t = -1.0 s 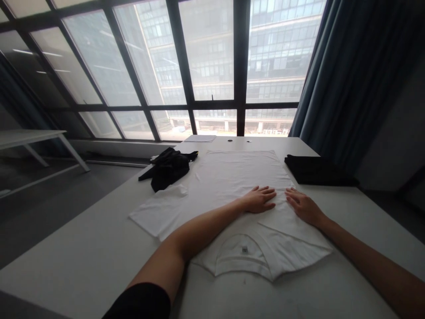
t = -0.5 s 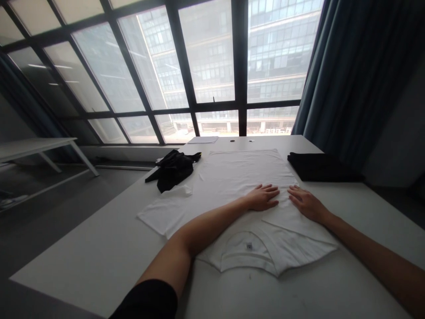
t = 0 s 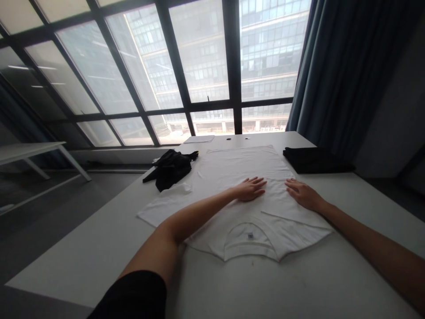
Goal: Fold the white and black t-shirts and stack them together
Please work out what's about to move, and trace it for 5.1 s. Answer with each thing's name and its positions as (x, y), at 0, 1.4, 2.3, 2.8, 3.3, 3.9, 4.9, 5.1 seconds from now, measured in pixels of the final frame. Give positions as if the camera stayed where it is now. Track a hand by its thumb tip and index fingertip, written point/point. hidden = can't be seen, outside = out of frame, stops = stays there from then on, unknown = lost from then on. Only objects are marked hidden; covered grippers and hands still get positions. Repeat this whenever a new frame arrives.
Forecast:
left hand: (265, 192)/(267, 182) (212, 231)/(221, 212) (187, 202)/(190, 193) (161, 207)/(153, 206) unknown
right hand: (288, 189)/(283, 183) (217, 198)/(212, 192) (217, 203)/(210, 200) (217, 202)/(210, 199) (217, 202)/(210, 199) (216, 196)/(211, 182) (219, 200)/(210, 191) (216, 195)/(211, 191)

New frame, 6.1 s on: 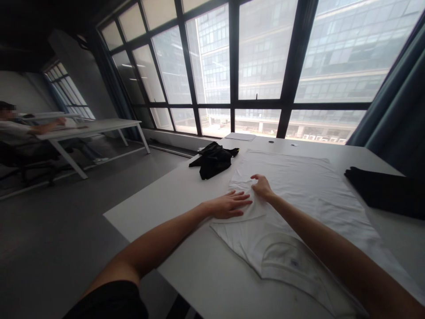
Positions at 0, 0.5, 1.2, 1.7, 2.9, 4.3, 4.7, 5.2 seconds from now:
left hand: (243, 215)/(253, 203) (232, 180)/(235, 175) (244, 195)/(244, 185) (245, 195)/(246, 186) (242, 209)/(244, 194) (263, 222)/(271, 205) (260, 217)/(259, 214) (263, 213)/(259, 216)
right hand: (254, 184)/(250, 177) (251, 180)/(249, 175) (256, 199)/(256, 192) (262, 203)/(259, 188) (246, 189)/(245, 180) (312, 218)/(306, 205) (309, 220)/(305, 208) (309, 221)/(305, 208)

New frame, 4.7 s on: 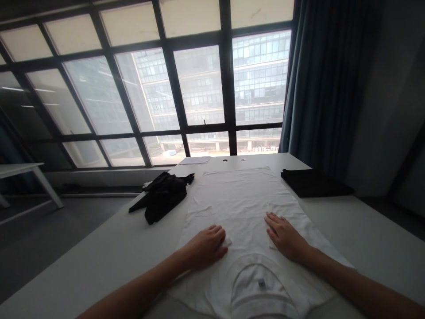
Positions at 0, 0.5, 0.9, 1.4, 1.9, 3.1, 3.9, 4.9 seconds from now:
left hand: (225, 248)/(224, 245) (226, 242)/(224, 247) (228, 247)/(234, 226) (219, 229)/(214, 214) (220, 229)/(216, 214) (231, 243)/(228, 221) (237, 266)/(245, 236) unknown
right hand: (268, 229)/(263, 218) (268, 230)/(263, 218) (268, 230)/(263, 218) (270, 230)/(267, 215) (280, 214)/(279, 205) (283, 215)/(283, 207) (283, 215)/(283, 207) (305, 195)/(302, 186)

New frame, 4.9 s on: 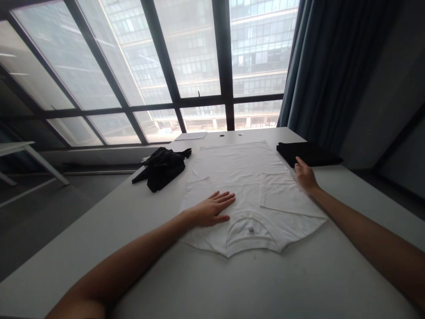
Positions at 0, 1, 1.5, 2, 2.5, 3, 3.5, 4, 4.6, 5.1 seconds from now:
right hand: (295, 165)/(293, 156) (278, 180)/(275, 174) stops

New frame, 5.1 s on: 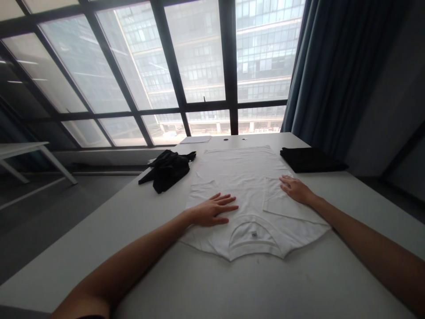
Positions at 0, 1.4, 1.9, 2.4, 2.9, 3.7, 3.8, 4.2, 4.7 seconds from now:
left hand: (229, 223)/(239, 207) (228, 213)/(232, 196) (214, 193)/(214, 184) (227, 213)/(232, 197) (256, 223)/(260, 204) (303, 234)/(305, 215) (303, 234)/(305, 215) (303, 234)/(305, 216) (303, 237)/(305, 216)
right hand: (281, 185)/(278, 178) (281, 185)/(278, 179) (281, 185)/(279, 178) (281, 185)/(278, 179) (281, 185)/(279, 179) (281, 179)/(276, 172) (276, 185)/(270, 178) (282, 185)/(278, 178) (287, 182)/(290, 175)

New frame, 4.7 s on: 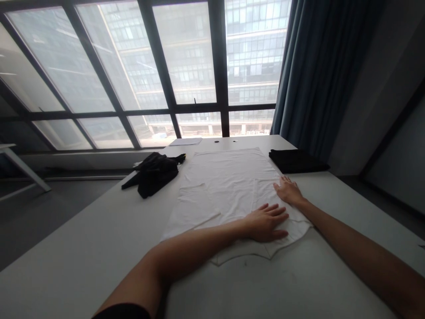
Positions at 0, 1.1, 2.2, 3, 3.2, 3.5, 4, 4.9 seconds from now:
left hand: (289, 237)/(291, 216) (289, 240)/(294, 219) (289, 239)/(293, 218) (290, 239)/(293, 219) (289, 239)/(293, 219) (289, 239)/(293, 218) (289, 239)/(293, 219) (214, 222)/(220, 203)
right hand: (275, 183)/(278, 177) (264, 191)/(260, 184) stops

